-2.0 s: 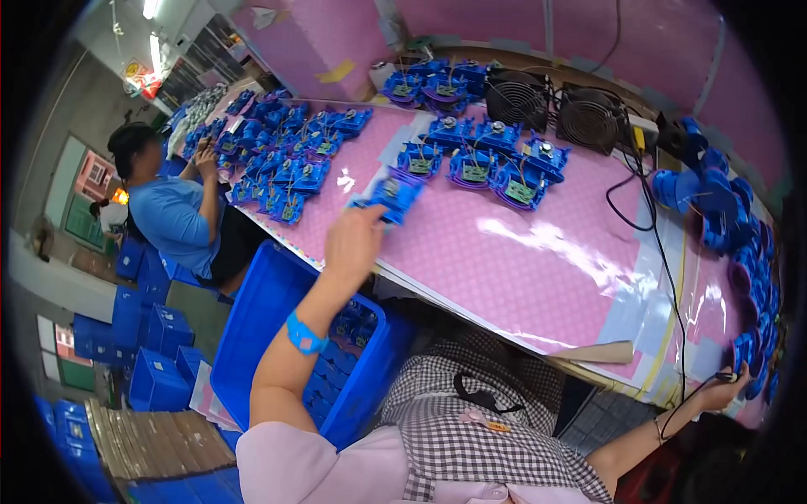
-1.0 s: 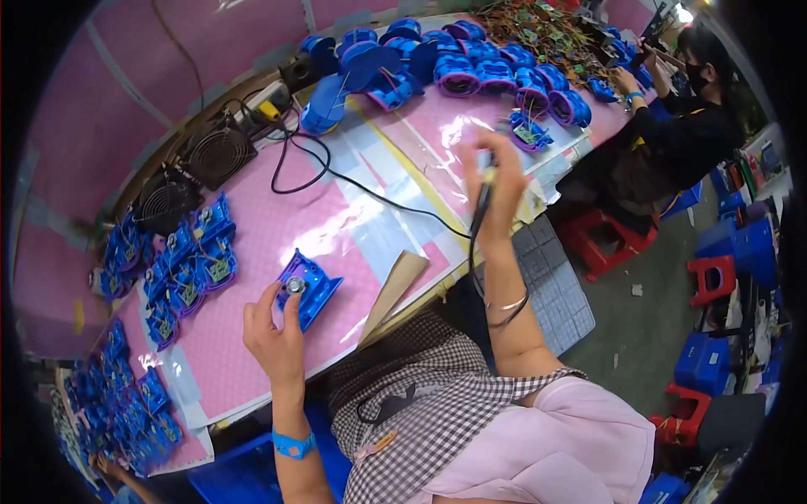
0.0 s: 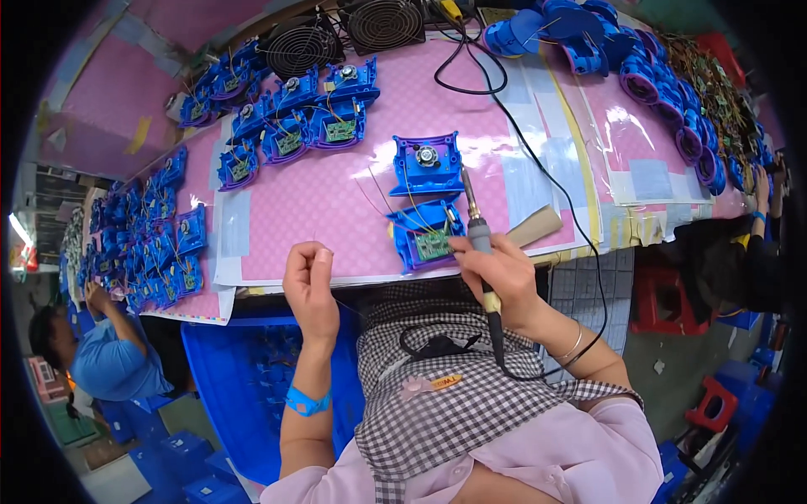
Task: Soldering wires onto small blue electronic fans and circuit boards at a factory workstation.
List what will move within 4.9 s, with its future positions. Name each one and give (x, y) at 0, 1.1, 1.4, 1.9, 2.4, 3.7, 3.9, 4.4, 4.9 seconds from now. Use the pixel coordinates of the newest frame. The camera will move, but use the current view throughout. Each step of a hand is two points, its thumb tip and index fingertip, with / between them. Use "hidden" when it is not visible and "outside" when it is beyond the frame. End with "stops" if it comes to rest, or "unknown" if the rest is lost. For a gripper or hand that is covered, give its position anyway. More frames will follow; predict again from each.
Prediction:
soldering iron: (480, 246) (513, 204) (508, 216) (531, 203) (532, 194) (529, 195) (536, 195) (538, 196) (542, 198)
left hand: (320, 246)/(330, 255) (397, 184)/(401, 174) (398, 184)/(401, 176) (405, 186)/(407, 177) (425, 182)/(428, 172) (429, 182)/(427, 175) (433, 181)/(430, 176) (432, 180)/(430, 174) (417, 174)/(413, 169)
right hand: (463, 264)/(474, 268) (515, 187)/(489, 184) (493, 209)/(484, 192) (513, 202)/(509, 184) (509, 186)/(504, 174) (508, 188)/(502, 176) (513, 186)/(510, 174) (517, 187)/(513, 175) (522, 193)/(519, 178)

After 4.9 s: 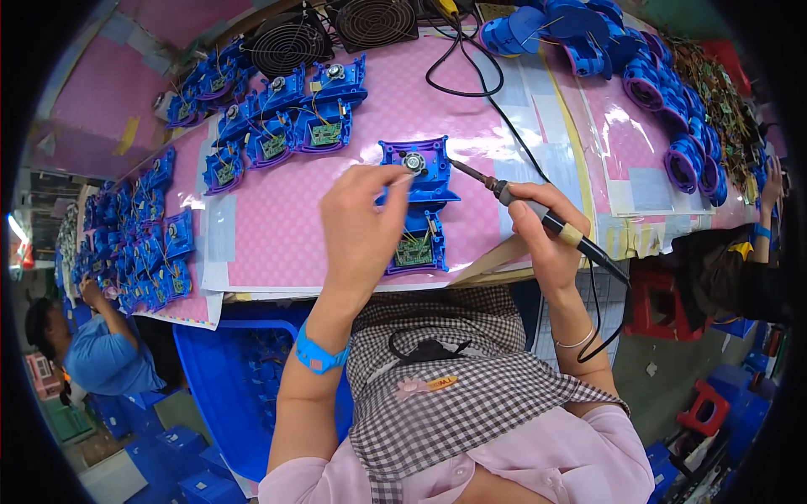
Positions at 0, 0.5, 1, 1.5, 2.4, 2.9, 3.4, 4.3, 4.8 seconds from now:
soldering iron: (536, 210) (512, 210) (504, 212) (561, 197) (619, 182) (665, 206) (677, 204) (530, 146) (484, 173)
blue housing half with speaker: (415, 169) (415, 169) (415, 169) (415, 169) (222, 162) (178, 162) stops
blue housing half with speaker: hidden hidden hidden hidden hidden (703, 158) (688, 164) (440, 129) (438, 138)
blue housing half with circuit board: hidden hidden hidden hidden hidden hidden hidden (454, 230) (405, 254)
left hand: (403, 182)/(399, 176) (399, 185)/(399, 177) (402, 186)/(401, 178) (404, 184)/(404, 175) (221, 198)/(229, 185) (172, 177)/(165, 179) (261, 227)/(273, 254) (436, 228)/(410, 236) (390, 252)/(363, 278)
right hand: (515, 204)/(511, 188) (488, 201)/(483, 187) (482, 204)/(477, 191) (554, 191)/(548, 174) (625, 195)/(620, 172) (659, 195)/(659, 183) (681, 184)/(693, 183) (487, 137)/(506, 127) (472, 180)/(462, 167)

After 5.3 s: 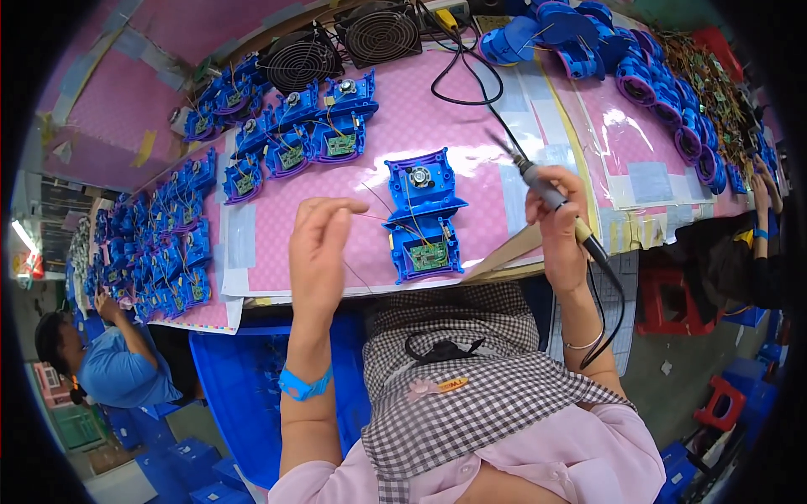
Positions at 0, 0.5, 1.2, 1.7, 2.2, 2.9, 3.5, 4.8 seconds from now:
soldering iron: (552, 198) (512, 217) (510, 220) (515, 227) (528, 204) (528, 205) (529, 207) (536, 212)
thin solder wire: (357, 277) hidden hidden hidden hidden hidden (418, 196) (424, 198)
left hand: (349, 212)/(356, 214) (400, 212)/(403, 205) (401, 209)/(404, 202) (406, 207)/(407, 197) (424, 202)/(423, 188) (375, 204)/(370, 201) (424, 198)/(420, 191) (428, 203)/(425, 195)
right hand: (558, 200)/(534, 179) (497, 212)/(487, 204) (494, 216)/(486, 201) (501, 221)/(493, 207) (508, 201)/(499, 190) (507, 201)/(499, 189) (508, 202)/(501, 189) (515, 206)/(507, 194)

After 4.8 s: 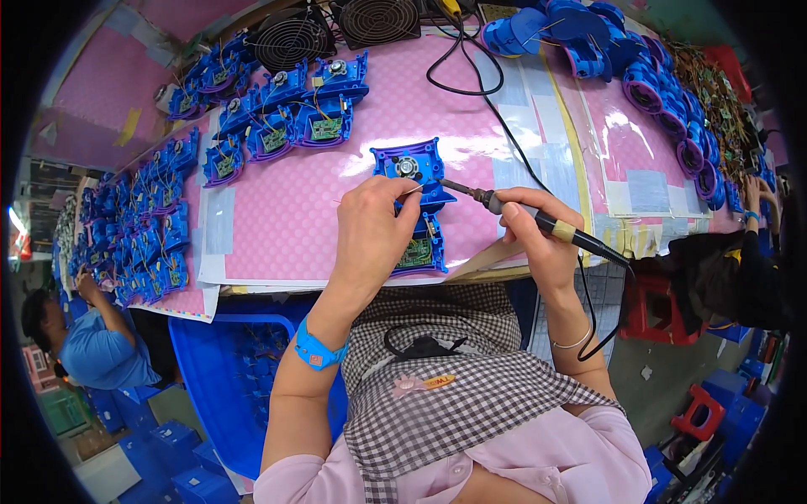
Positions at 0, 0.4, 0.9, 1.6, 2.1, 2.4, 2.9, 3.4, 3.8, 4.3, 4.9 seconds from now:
soldering iron: (530, 214) (537, 210) (512, 217) (510, 213) (561, 195) (602, 181) (625, 107) (649, 118) (638, 145) (525, 171) (618, 217)
blue housing half with speaker: (409, 171) (409, 171) (409, 171) (409, 171) (409, 171) (409, 171) (361, 210) (204, 236) (192, 223) stops
blue housing half with circuit board: (415, 246) (415, 246) (415, 246) (415, 246) (415, 246) (415, 246) (305, 233) (245, 258) (179, 288) stops
blue housing half with speaker: hidden hidden hidden hidden hidden hidden hidden hidden (620, 100) (449, 179) (420, 174)
blue housing half with circuit board: hidden hidden hidden hidden hidden hidden hidden hidden hidden (626, 134) (592, 150)
thin solder wire: (411, 190) (411, 191) (392, 188) (395, 191) (394, 187) hidden hidden hidden (252, 320) hidden hidden
left hand: (415, 197)/(412, 187) (414, 196)/(413, 187) (398, 189)/(391, 180) (399, 194)/(397, 187) (400, 190)/(398, 183) (405, 213)/(392, 203) (342, 254)/(340, 235) (219, 265)/(214, 253) (208, 271)/(219, 305) (422, 209)/(418, 198) (310, 193)/(332, 213)
right hand: (508, 207)/(500, 193) (523, 202)/(514, 188) (490, 211)/(485, 197) (488, 208)/(483, 195) (547, 184)/(540, 167) (587, 166)/(584, 151) (629, 91)/(634, 80) (650, 107)/(655, 95) (633, 123)/(645, 113) (493, 158)/(514, 141) (589, 188)/(594, 190)

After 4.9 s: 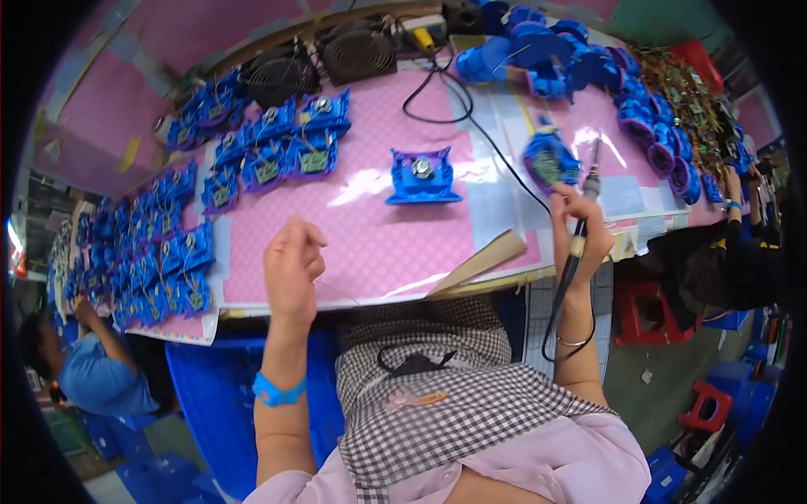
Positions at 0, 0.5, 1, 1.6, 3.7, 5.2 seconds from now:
soldering iron: (584, 220) (481, 212) (523, 217) (480, 234) (495, 227) (507, 226)
blue housing half with circuit board: (550, 161) (393, 259) (400, 266) stops
thin solder wire: hidden hidden (312, 297) hidden hidden (397, 214)
left hand: (298, 224)/(318, 241) (380, 273)/(362, 278) (277, 240)/(286, 233) (370, 217)/(371, 210) (384, 207)/(374, 195) (400, 218)/(400, 210)
right hand: (553, 197)/(558, 199) (457, 220)/(467, 219) (513, 219)/(496, 206) (467, 228)/(456, 218) (475, 225)/(468, 213) (489, 223)/(484, 211)

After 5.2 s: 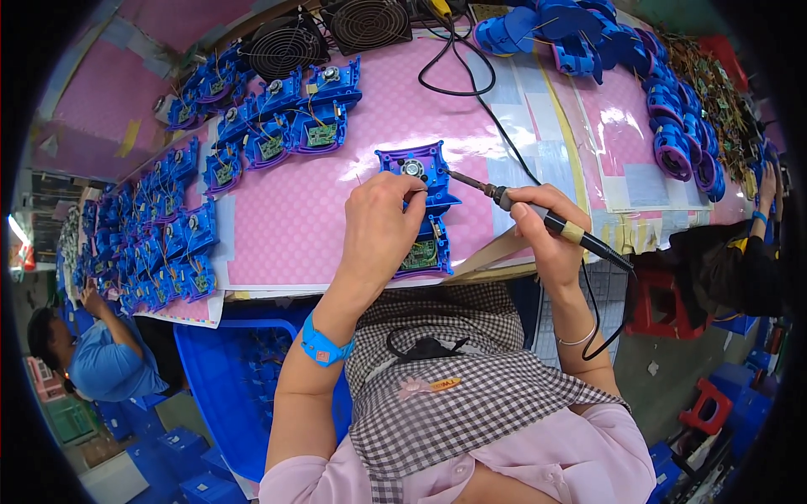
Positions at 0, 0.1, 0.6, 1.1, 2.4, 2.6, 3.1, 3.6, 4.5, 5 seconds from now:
soldering iron: (536, 212) (536, 211) (511, 214) (508, 213) (511, 212) (506, 211) (540, 209) (525, 219) (208, 180) (609, 129)
thin solder wire: (416, 190) (417, 189) (399, 187) (400, 187) (402, 186) (402, 186) (403, 186) hidden hidden hidden
left hand: (420, 195)/(420, 185) (420, 194)/(419, 185) (406, 191)/(401, 184) stops
right hand: (517, 207)/(512, 193) (517, 208)/(511, 194) (491, 209)/(486, 195) (485, 208)/(480, 194) (490, 208)/(485, 194) (485, 207)/(479, 192) (520, 204)/(513, 188) (485, 239)/(496, 212) (198, 200)/(196, 165) (583, 104)/(601, 108)

